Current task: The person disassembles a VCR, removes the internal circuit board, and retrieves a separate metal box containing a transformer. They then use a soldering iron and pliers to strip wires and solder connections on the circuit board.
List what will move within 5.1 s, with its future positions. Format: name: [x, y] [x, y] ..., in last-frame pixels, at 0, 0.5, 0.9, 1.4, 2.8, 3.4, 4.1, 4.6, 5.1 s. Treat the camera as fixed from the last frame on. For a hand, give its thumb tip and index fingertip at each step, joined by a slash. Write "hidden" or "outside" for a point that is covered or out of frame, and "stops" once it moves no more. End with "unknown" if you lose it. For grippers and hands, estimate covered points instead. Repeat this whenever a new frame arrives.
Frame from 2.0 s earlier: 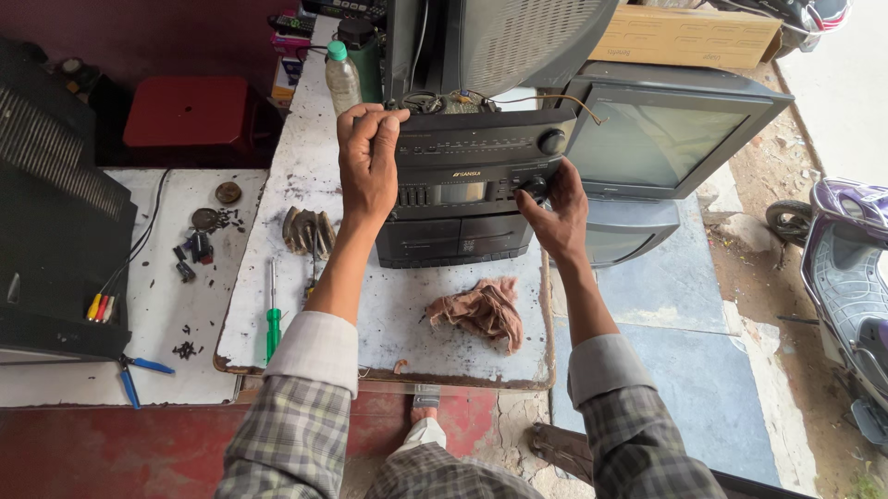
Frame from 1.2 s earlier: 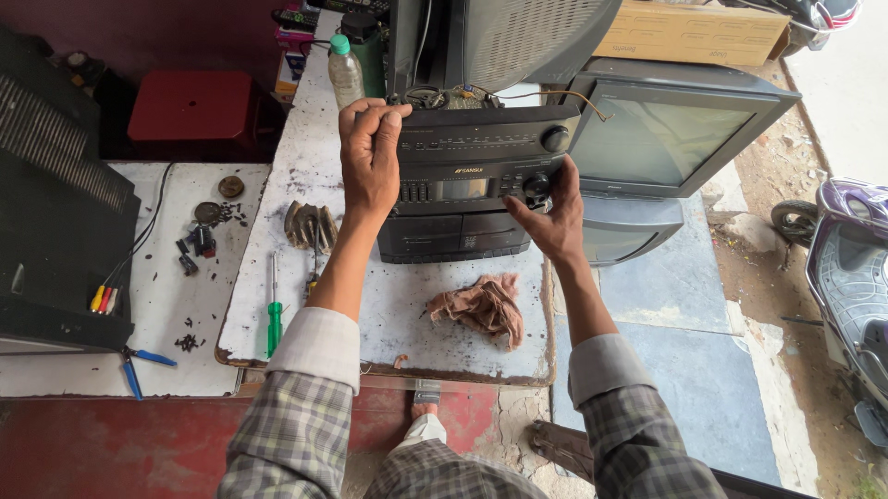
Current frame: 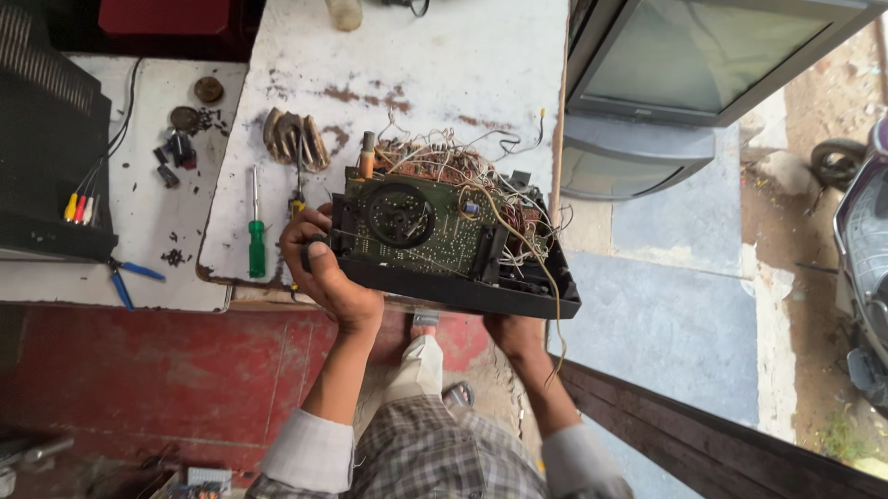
black stereo front panel with circuit boards: [451, 229] [430, 238] [429, 243] [437, 214] [428, 214] stops
pink cloth rag: [490, 321] [503, 381] [477, 376] [487, 335] [560, 359] [596, 289] outside [443, 14] [443, 14]
left hand: [322, 246]/[321, 230] [296, 291]/[317, 278] [313, 294]/[329, 285] [336, 285]/[354, 273] [326, 315]/[329, 317] [405, 286]/[407, 279] [361, 366]/[376, 336] [315, 398]/[318, 398] [261, 294]/[271, 294]
right hand: [488, 301]/[487, 296] [539, 352]/[519, 342] [522, 329]/[490, 338] [538, 305]/[512, 308] [563, 343]/[556, 332] [651, 279]/[630, 262] outside [490, 88]/[480, 91] [490, 78]/[483, 82]

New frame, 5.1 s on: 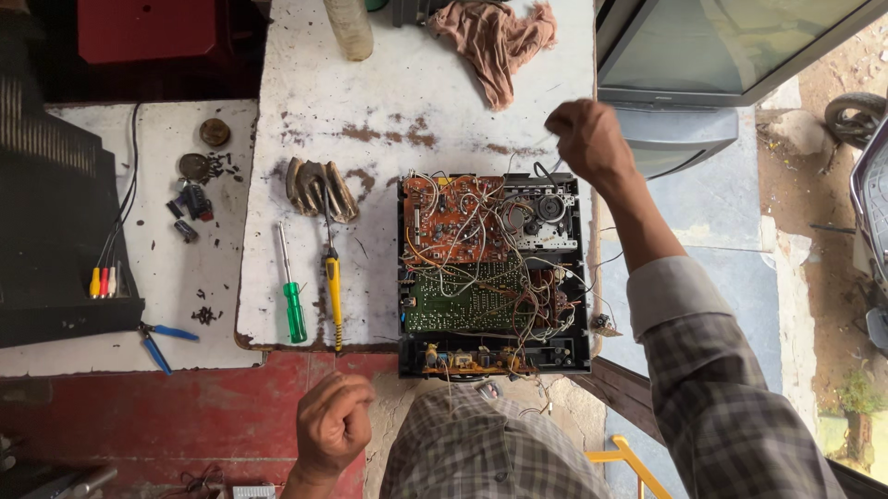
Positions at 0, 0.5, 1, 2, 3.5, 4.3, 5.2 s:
black stereo front panel with circuit boards: [491, 274] [491, 274] [491, 274] [494, 270] [515, 245] [515, 211] [494, 179]
left hand: [350, 391]/[363, 392] [363, 298]/[378, 275] [381, 294]/[391, 262] [410, 334]/[414, 336] [409, 194]/[397, 189] [460, 113]/[449, 122] [470, 264]/[439, 252]
right hand: [557, 120]/[548, 122] [600, 78]/[598, 63] [602, 72]/[591, 71] [584, 227]/[582, 220] [574, 305]/[555, 309] [515, 295]/[502, 298] [621, 188]/[597, 163]

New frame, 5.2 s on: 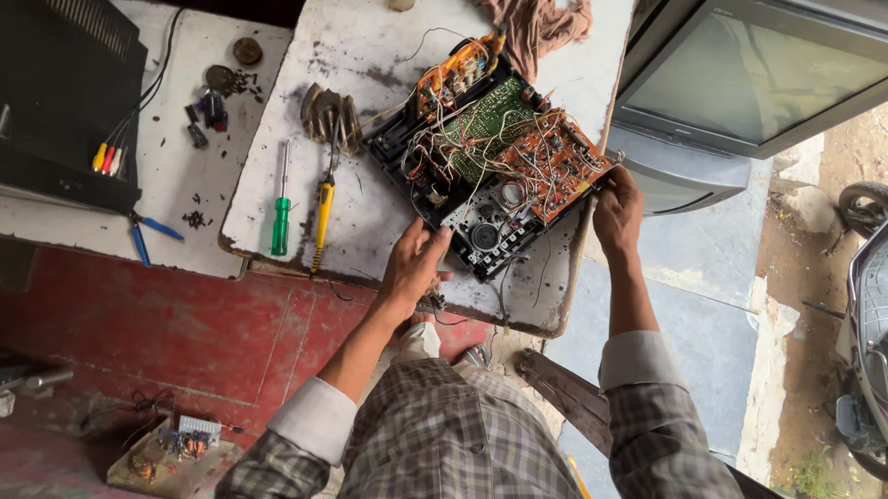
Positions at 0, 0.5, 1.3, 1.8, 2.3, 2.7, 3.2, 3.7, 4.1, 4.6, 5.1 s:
black stereo front panel with circuit boards: [488, 155] [497, 157] [495, 154] [493, 156] [494, 157] [492, 156] [487, 162] [500, 111] [509, 101] stops
left hand: [443, 229]/[419, 217] [434, 192]/[432, 187] [398, 242]/[393, 226] [410, 330]/[404, 321] [455, 358]/[453, 351] [397, 275]/[384, 259] [410, 215]/[401, 204] [425, 169]/[411, 145] [430, 162]/[389, 118] [570, 429]/[596, 388] [498, 340]/[557, 320]
right hand: [612, 198]/[594, 167] [591, 230]/[593, 206] [585, 246]/[596, 217] [581, 253]/[595, 221] [574, 255]/[590, 222] [575, 261]/[590, 225] [548, 250]/[583, 222] [552, 198]/[571, 192] [559, 208]/[610, 175] [521, 338]/[486, 310] [666, 393]/[575, 396]

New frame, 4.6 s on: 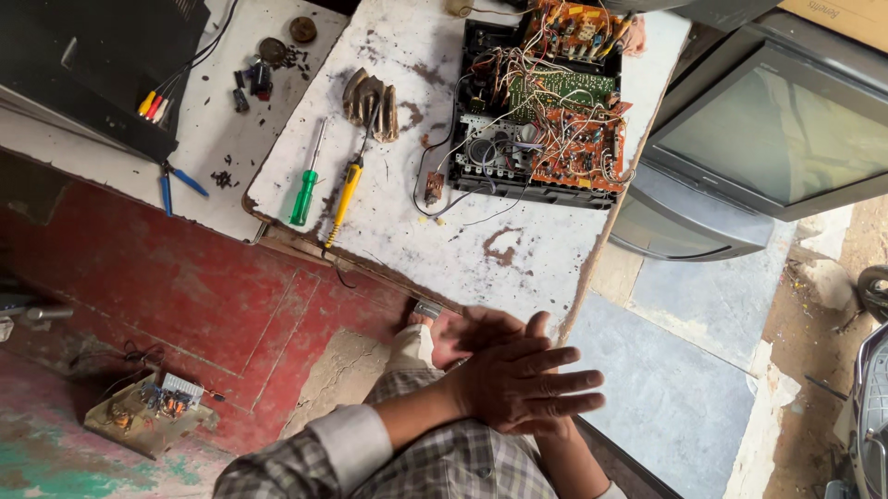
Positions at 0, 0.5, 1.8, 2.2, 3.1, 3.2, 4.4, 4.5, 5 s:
black stereo front panel with circuit boards: [541, 111] [541, 111] [531, 123] [583, 39] [578, 114] [576, 112] outside outside outside
left hand: [560, 427]/[591, 388] [504, 326]/[561, 322] [460, 50]/[451, 91] outside [462, 49]/[475, 29] [463, 50]/[474, 32] outside outside [481, 3]/outside
right hand: [524, 334]/[492, 305] [662, 390]/[576, 377] [627, 116]/[596, 138] [666, 98]/[668, 74] [628, 188]/[626, 186] [629, 183]/[625, 184] [674, 41]/[669, 29] [672, 44]/[670, 31] [674, 124]/[692, 121]

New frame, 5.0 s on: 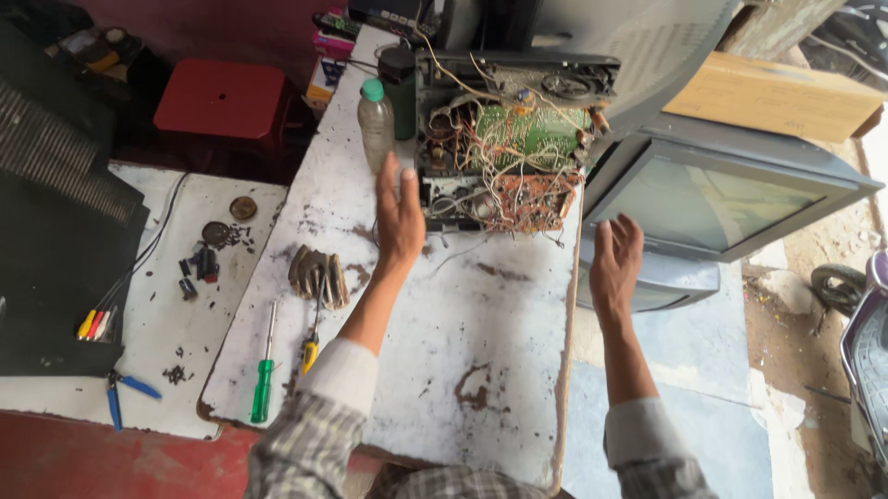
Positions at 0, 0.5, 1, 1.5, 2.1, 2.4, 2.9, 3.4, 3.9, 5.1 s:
metal plate with transformer and circuit board: hidden outside outside outside outside outside outside outside outside [596, 362]
black power cord with plug: hidden hidden hidden outside outside outside outside hidden hidden [475, 469]
left hand: [407, 175]/[388, 154] [263, 458]/[226, 457] outside outside outside outside outside outside outside [628, 431]/[609, 413]
right hand: [604, 227]/[619, 216] [587, 358]/[590, 349] outside outside outside outside outside outside outside [687, 321]/[652, 313]

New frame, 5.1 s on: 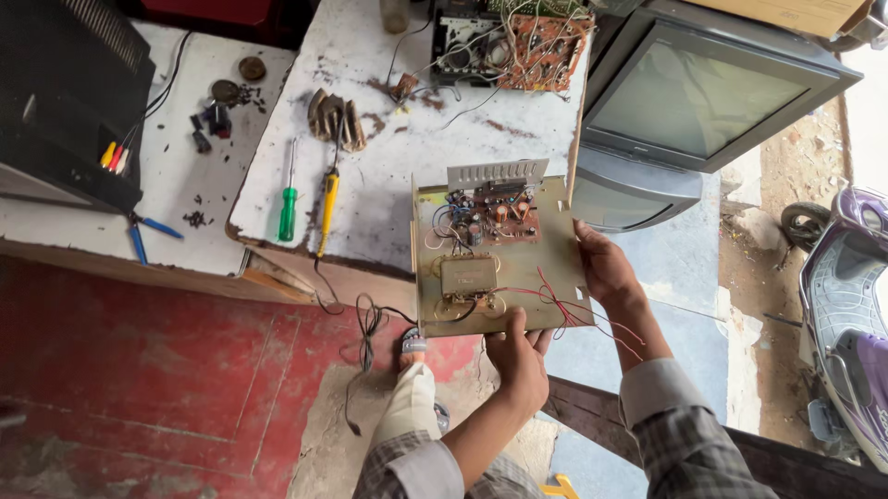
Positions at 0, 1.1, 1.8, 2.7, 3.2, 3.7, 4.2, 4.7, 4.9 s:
metal plate with transformer and circuit board: [499, 256] [453, 178] [443, 120] [469, 109] [468, 125] [447, 51] [471, 151] [477, 176] [479, 165]
black power cord with plug: [369, 333] [457, 122] [431, 134] [422, 113] [414, 133] [411, 142] [389, 104] [407, 85] [365, 76]
left hand: [517, 311]/[509, 305] [398, 186]/[395, 189] [395, 205]/[385, 224] [412, 134]/[411, 132] [409, 148]/[407, 144] [407, 160]/[402, 153] [396, 139]/[389, 122] [402, 124]/[406, 92] [386, 126]/[372, 97]
right hand: [583, 221]/[558, 218] [581, 238]/[584, 229] [460, 317]/[461, 306] [528, 274]/[524, 262] [525, 286]/[518, 274] [442, 206]/[466, 210] [448, 221]/[466, 203] [416, 221]/[434, 221] [423, 209]/[437, 200]

